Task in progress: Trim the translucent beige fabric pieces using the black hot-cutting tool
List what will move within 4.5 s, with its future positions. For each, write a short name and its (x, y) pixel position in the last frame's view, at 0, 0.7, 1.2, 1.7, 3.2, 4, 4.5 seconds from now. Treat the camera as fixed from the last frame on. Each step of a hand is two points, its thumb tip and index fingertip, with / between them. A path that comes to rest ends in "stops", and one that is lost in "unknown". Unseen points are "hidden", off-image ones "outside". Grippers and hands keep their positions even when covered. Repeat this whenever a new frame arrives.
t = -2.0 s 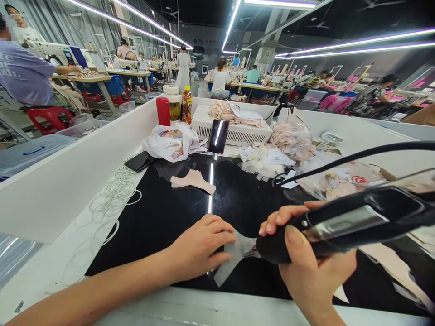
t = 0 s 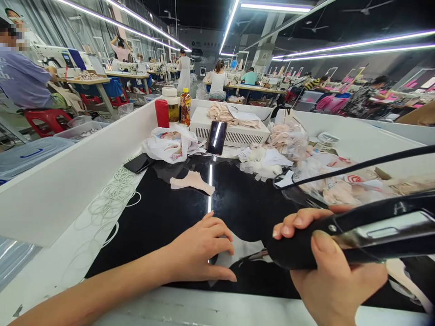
black hot-cutting tool: (357, 235) (347, 227) (367, 228) (377, 227) (335, 203) stops
translucent beige fabric piece: (237, 251) (237, 251) (240, 250) (240, 250) (217, 229) (193, 180) (194, 181)
left hand: (238, 284)/(234, 260) (236, 291)/(247, 260) (235, 291)/(245, 260) (233, 288)/(245, 260) (217, 221)/(218, 220) (189, 176)/(194, 168) (190, 179)/(193, 170)
right hand: (303, 223)/(327, 210) (292, 220)/(316, 209) (303, 218)/(329, 207) (315, 214)/(347, 207) (224, 216)/(220, 211) (200, 175)/(197, 181) (197, 184)/(201, 183)

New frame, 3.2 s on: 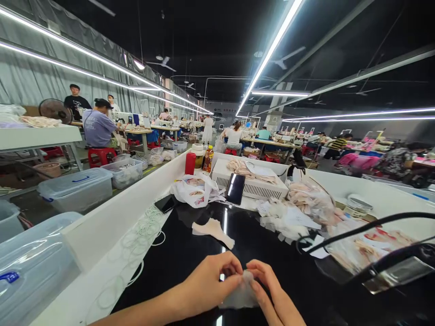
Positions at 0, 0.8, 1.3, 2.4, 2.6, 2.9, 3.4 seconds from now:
translucent beige fabric piece: (241, 292) (215, 227) (214, 228) hidden hidden hidden hidden
left hand: (241, 281)/(242, 279) (211, 222)/(216, 214) (210, 225)/(215, 216) outside outside outside outside
right hand: (248, 276)/(243, 269) (222, 223)/(219, 229) (217, 231)/(221, 232) unknown

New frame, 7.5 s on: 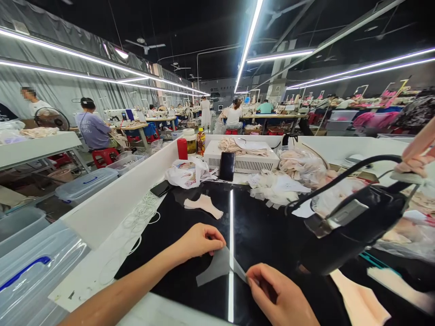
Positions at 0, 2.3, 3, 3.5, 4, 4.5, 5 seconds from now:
translucent beige fabric piece: (222, 264) hidden hidden (228, 257) stops
translucent beige fabric piece: hidden hidden hidden (430, 305) (417, 298) (420, 299) outside

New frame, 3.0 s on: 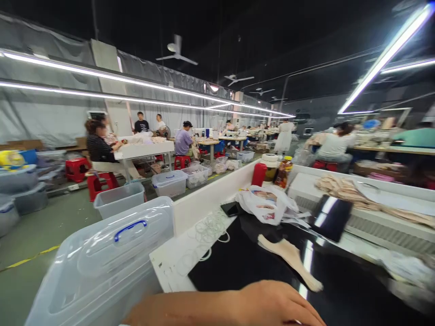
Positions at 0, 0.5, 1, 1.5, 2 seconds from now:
left hand: outside (302, 325)/outside (300, 325)/(308, 322) stops

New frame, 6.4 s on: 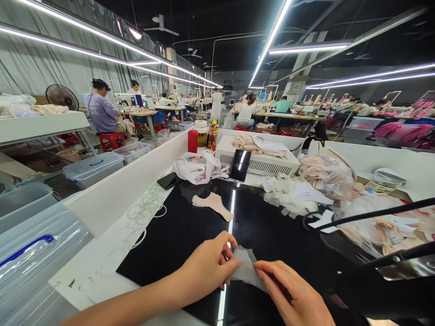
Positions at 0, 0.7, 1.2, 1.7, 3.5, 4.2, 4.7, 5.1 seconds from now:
black hot-cutting tool: (398, 281) (398, 281) (398, 281) (398, 281) (406, 259) (324, 229) stops
translucent beige fabric piece: (243, 266) (242, 265) (242, 264) (243, 264) (258, 282) stops
left hand: (240, 264)/(237, 256) (237, 265)/(230, 270) (231, 263)/(229, 269) (229, 259)/(229, 264) (263, 307)/(246, 285) (263, 313)/(250, 289) (262, 309)/(251, 288) (262, 308)/(251, 287)
right hand: (259, 273)/(252, 270) (254, 276)/(246, 269) (255, 272)/(247, 269) (255, 272)/(247, 268) (326, 236)/(368, 235) (278, 224)/(299, 214) stops

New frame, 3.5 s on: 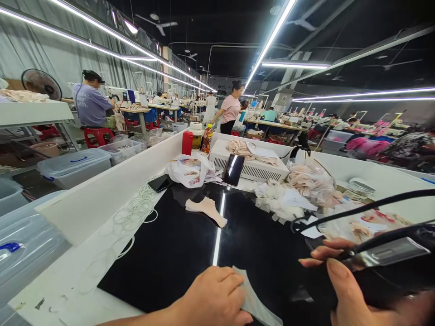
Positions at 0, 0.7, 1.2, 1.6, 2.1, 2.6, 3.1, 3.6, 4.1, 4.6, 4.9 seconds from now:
black hot-cutting tool: (387, 267) (316, 237) (317, 239) (319, 238) (318, 238) (307, 234) (296, 228) (371, 273) (401, 300) (390, 299) (383, 298)
left hand: (255, 318)/(239, 294) (255, 325)/(243, 299) (255, 321)/(244, 298) (256, 319)/(244, 297) (258, 320)/(244, 297) (256, 317)/(244, 297) (258, 317)/(243, 298) (253, 317)/(248, 300) (248, 310)/(250, 295) (250, 309)/(254, 311) (275, 323)/outside
right hand: (320, 246)/(357, 245) (275, 233)/(294, 223) (273, 234)/(295, 224) (274, 232)/(297, 223) (275, 232)/(296, 224) (269, 228)/(288, 222) (262, 225)/(279, 217) (315, 261)/(333, 248) (341, 283)/(361, 268) (339, 285)/(362, 273) (336, 286)/(360, 275)

